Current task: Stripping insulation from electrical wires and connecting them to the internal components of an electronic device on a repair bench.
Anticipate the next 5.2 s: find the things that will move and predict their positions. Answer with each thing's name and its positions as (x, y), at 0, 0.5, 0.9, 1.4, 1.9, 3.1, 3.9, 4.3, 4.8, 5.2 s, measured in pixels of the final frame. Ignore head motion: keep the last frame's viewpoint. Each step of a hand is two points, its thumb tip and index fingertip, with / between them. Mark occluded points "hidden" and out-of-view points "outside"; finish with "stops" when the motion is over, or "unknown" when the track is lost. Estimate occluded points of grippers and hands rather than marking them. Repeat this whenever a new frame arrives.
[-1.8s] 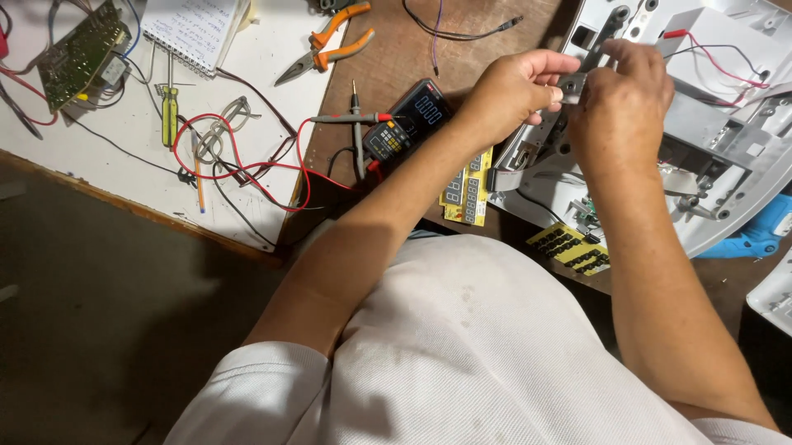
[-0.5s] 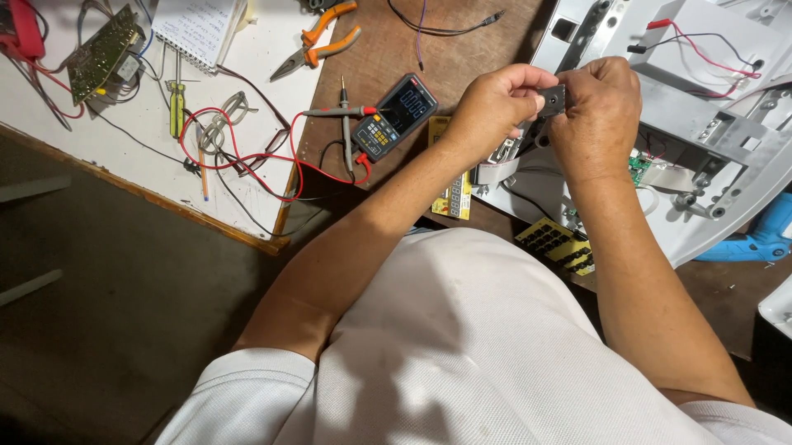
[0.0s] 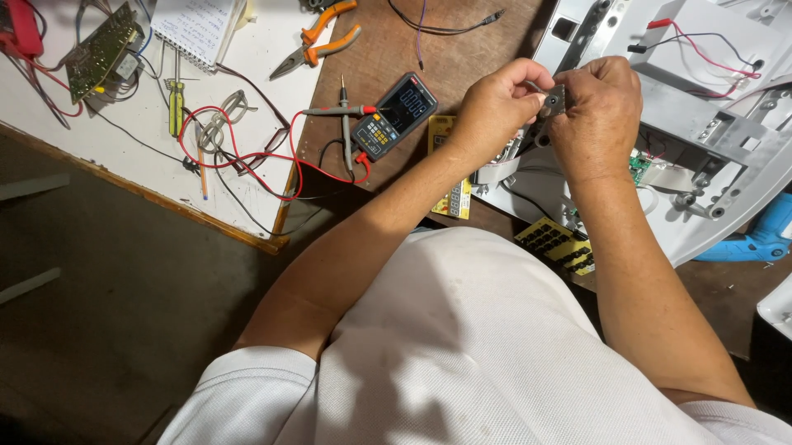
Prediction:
small black wired power socket: (552, 100) (552, 99) (553, 103) (549, 101) (510, 75) (513, 79) (508, 76) (514, 80) stops
left hand: (541, 100)/(552, 90) (557, 114)/(555, 93) (548, 111)/(555, 98) (545, 108)/(546, 101) (497, 76)/(509, 78) (505, 76)/(514, 75) (506, 81)/(513, 74) (510, 82)/(511, 76) (513, 87)/(513, 79) (514, 88)/(516, 81)
right hand: (569, 102)/(555, 83) (550, 100)/(554, 82) (547, 88)/(552, 85) (548, 93)/(553, 87) (545, 79)/(545, 85) (523, 87)/(532, 77) (528, 84)/(529, 79) (538, 90)/(524, 67) (517, 95)/(521, 79) (515, 93)/(524, 81)

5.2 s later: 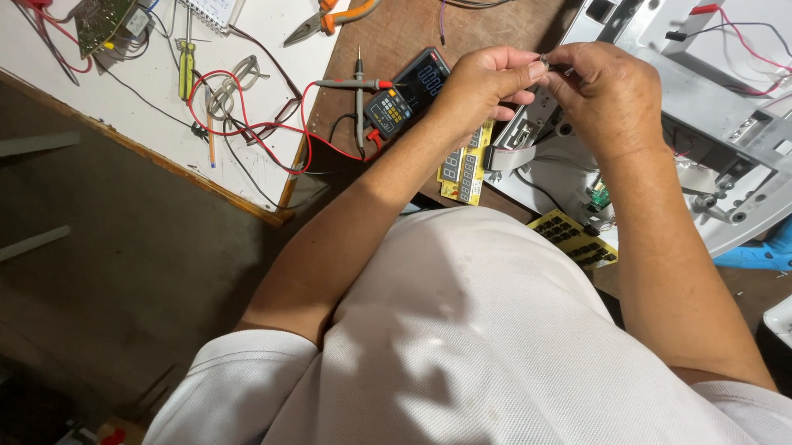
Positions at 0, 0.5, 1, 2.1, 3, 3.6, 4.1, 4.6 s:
small black wired power socket: (543, 62) (546, 65) (542, 64) (542, 79) (542, 83) stops
left hand: (541, 67)/(543, 60) (538, 74)/(543, 58) (538, 77)/(539, 62) (539, 88)/(539, 74) stops
right hand: (540, 73)/(552, 61) (545, 81)/(557, 66) (548, 67)/(549, 63) (540, 87)/(547, 75) (546, 94)/(551, 82) (547, 94)/(557, 81) (546, 98)/(557, 89) (543, 95)/(552, 84)

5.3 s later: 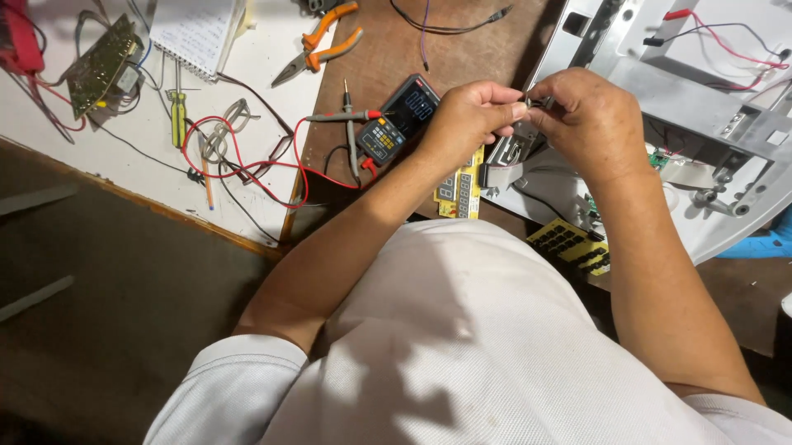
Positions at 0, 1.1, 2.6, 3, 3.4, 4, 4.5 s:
small black wired power socket: (527, 101) (527, 94) (531, 89) (529, 91) (532, 89) (518, 117) (517, 110)
left hand: (524, 108)/(524, 97) (523, 103)/(527, 89) (524, 97)/(529, 85) (524, 98)/(528, 88) (527, 99)/(531, 86) (511, 136)/(531, 87) (511, 108)/(515, 98)
right hand: (525, 112)/(533, 100) (527, 97)/(536, 95) (528, 90)/(539, 94) (531, 88)/(537, 88) (538, 90)/(538, 86) (525, 125)/(520, 131) (533, 127)/(523, 131)

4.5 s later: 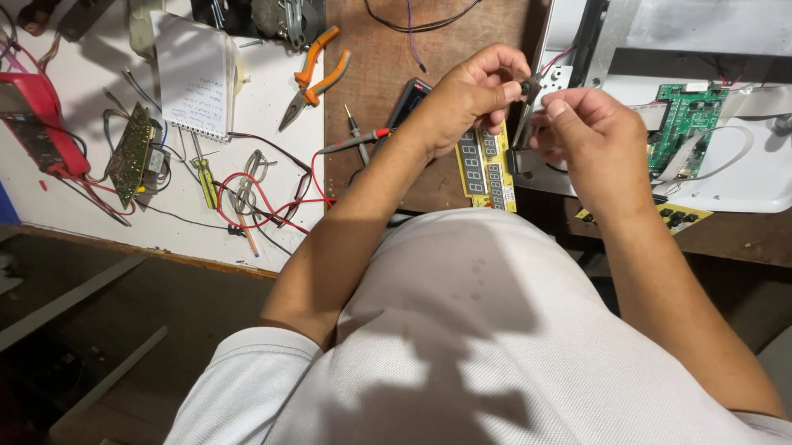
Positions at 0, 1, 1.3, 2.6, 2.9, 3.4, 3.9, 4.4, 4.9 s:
small black wired power socket: (530, 89) (508, 97) (508, 88) stops
left hand: (522, 88)/(524, 77) (514, 95)/(517, 78) (514, 97)/(511, 70) (512, 93)/(509, 69) (513, 95)/(510, 68) (514, 97)/(507, 69) (513, 98)/(504, 66) (512, 97)/(501, 64) (524, 101)/(509, 71)
right hand: (552, 103)/(542, 110) (514, 113)/(515, 112) (539, 98)/(539, 83) (515, 102)/(518, 77) (515, 106)/(519, 73) (511, 95)/(513, 80) (516, 98)/(522, 78) (515, 106)/(518, 75) (515, 94)/(518, 79)

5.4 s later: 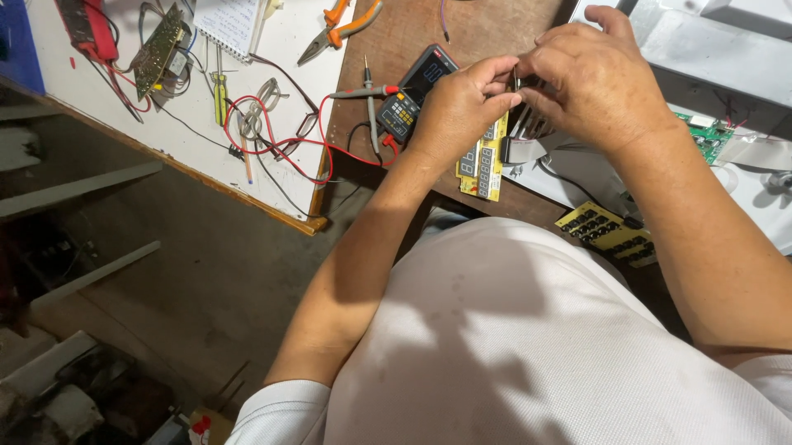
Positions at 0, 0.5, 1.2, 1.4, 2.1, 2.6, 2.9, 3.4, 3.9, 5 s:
right hand: (524, 94)/(531, 74) (522, 78)/(534, 71) (527, 88)/(531, 68) (523, 82)/(534, 74) (520, 76)/(534, 78) (525, 94)/(531, 76) (521, 94)/(531, 75) (527, 93)/(534, 75) (524, 76)/(531, 73) (527, 94)/(535, 77)

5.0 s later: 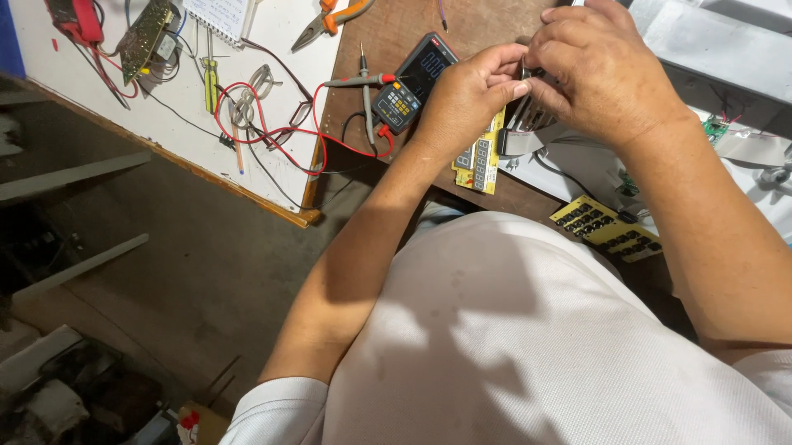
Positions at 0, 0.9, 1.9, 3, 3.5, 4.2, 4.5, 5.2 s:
small black wired power socket: (523, 69) (520, 68) hidden (518, 81) (526, 77) (528, 83) (534, 83) (534, 80)
orange-handled needle-nose pliers: (328, 17) (328, 17) (328, 17) (534, 176) (530, 148) (524, 149) (529, 151) (543, 143)
left hand: (526, 89)/(532, 52) (526, 87)/(525, 38) (514, 73)/(515, 60) (512, 89)/(525, 60) (519, 92)/(531, 45) (523, 99)/(536, 56) (526, 87)/(534, 78) (530, 86)/(542, 71)
right hand: (527, 84)/(535, 67) (527, 80)/(530, 67) (389, 69)/(382, 39) (510, 196)/(518, 210) (516, 174)/(526, 174) (506, 189)/(520, 180) (510, 189)/(520, 180) (536, 193)/(540, 187)

